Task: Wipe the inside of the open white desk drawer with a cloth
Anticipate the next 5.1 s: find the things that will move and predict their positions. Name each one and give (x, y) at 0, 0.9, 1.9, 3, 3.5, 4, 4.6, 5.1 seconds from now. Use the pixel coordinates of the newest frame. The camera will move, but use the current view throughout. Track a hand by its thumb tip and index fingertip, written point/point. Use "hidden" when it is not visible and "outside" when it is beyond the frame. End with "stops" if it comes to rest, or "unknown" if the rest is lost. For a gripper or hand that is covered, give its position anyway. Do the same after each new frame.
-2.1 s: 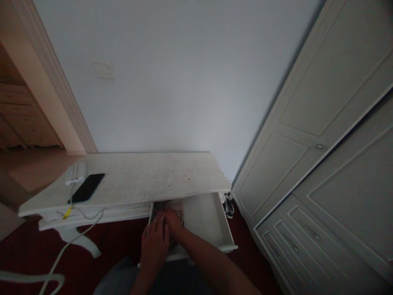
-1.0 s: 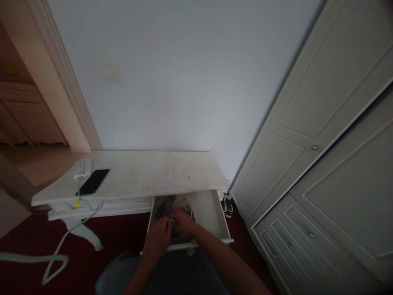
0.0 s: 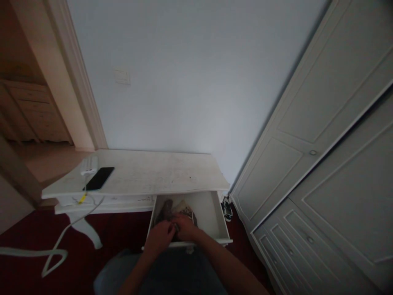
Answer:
brown patterned cloth: (176, 218) (181, 210) (184, 222) (173, 216) (204, 210) (191, 212) (175, 215) hidden
left hand: (172, 226)/(172, 230) (172, 227)/(171, 235) (174, 226)/(170, 235) (171, 211)/(170, 201) (203, 202)/(205, 193) unknown
right hand: (173, 234)/(168, 227) (178, 225)/(172, 213) (193, 237)/(195, 222) (197, 242)/(196, 238) (195, 243)/(199, 245) (198, 243)/(198, 245) (199, 241)/(198, 243) (200, 240)/(199, 244)

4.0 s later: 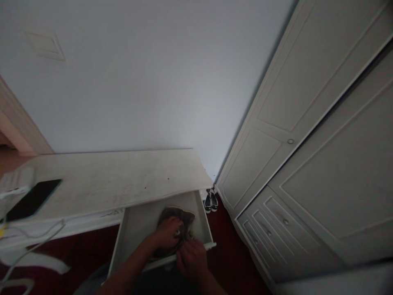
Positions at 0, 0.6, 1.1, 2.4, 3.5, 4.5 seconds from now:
brown patterned cloth: (172, 216) (152, 225) hidden (151, 217) (150, 223) (182, 225)

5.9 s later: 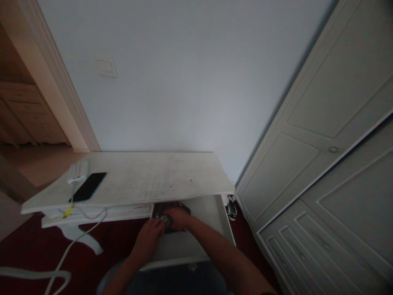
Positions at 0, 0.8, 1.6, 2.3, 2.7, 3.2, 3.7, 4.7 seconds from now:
brown patterned cloth: (172, 216) hidden (193, 238) (187, 215) (173, 224) (205, 211) (173, 212) (179, 234)

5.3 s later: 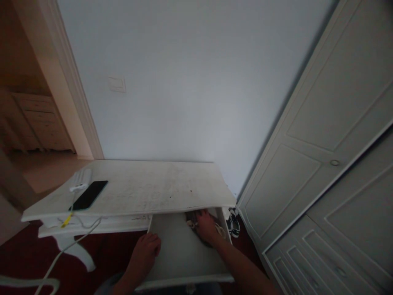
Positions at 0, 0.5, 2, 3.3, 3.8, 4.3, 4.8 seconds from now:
brown patterned cloth: (203, 226) (176, 229) (191, 227) (222, 224) (230, 228) (236, 243) (245, 262)
right hand: (197, 225)/(193, 214) (156, 237)/(155, 231) (178, 214)/(177, 208) (235, 227)/(229, 213) (224, 246)/(232, 228) unknown

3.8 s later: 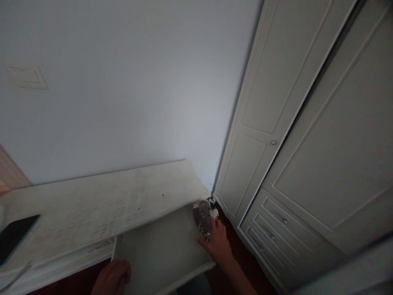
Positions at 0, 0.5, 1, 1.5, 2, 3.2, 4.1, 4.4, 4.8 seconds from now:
brown patterned cloth: (205, 219) (211, 230) (220, 245) (222, 259) (176, 274) (180, 278) (200, 253) (202, 249) (201, 247)

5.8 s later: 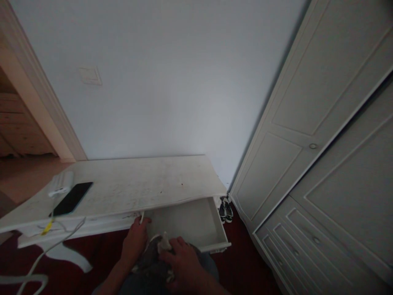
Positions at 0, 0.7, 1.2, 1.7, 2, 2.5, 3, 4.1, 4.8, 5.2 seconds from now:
brown patterned cloth: (157, 259) (163, 258) (201, 250) (154, 252) (165, 253) (157, 222) (142, 239) (145, 230) (152, 229) (169, 236)
left hand: (142, 228)/(150, 221) (143, 230)/(151, 224) (142, 230)/(151, 222) (151, 252)/(146, 229) (158, 259)/(161, 238) (149, 221)/(150, 211) (132, 237)/(127, 230) (136, 227)/(137, 217) (144, 228)/(146, 215) (154, 243)/(167, 226)
right hand: (162, 290)/(159, 257) (147, 284)/(149, 251) (204, 261)/(200, 244) (139, 266)/(142, 243) (164, 249)/(162, 222) (189, 245)/(192, 238) (190, 243)/(194, 240) (193, 240)/(195, 239) stops

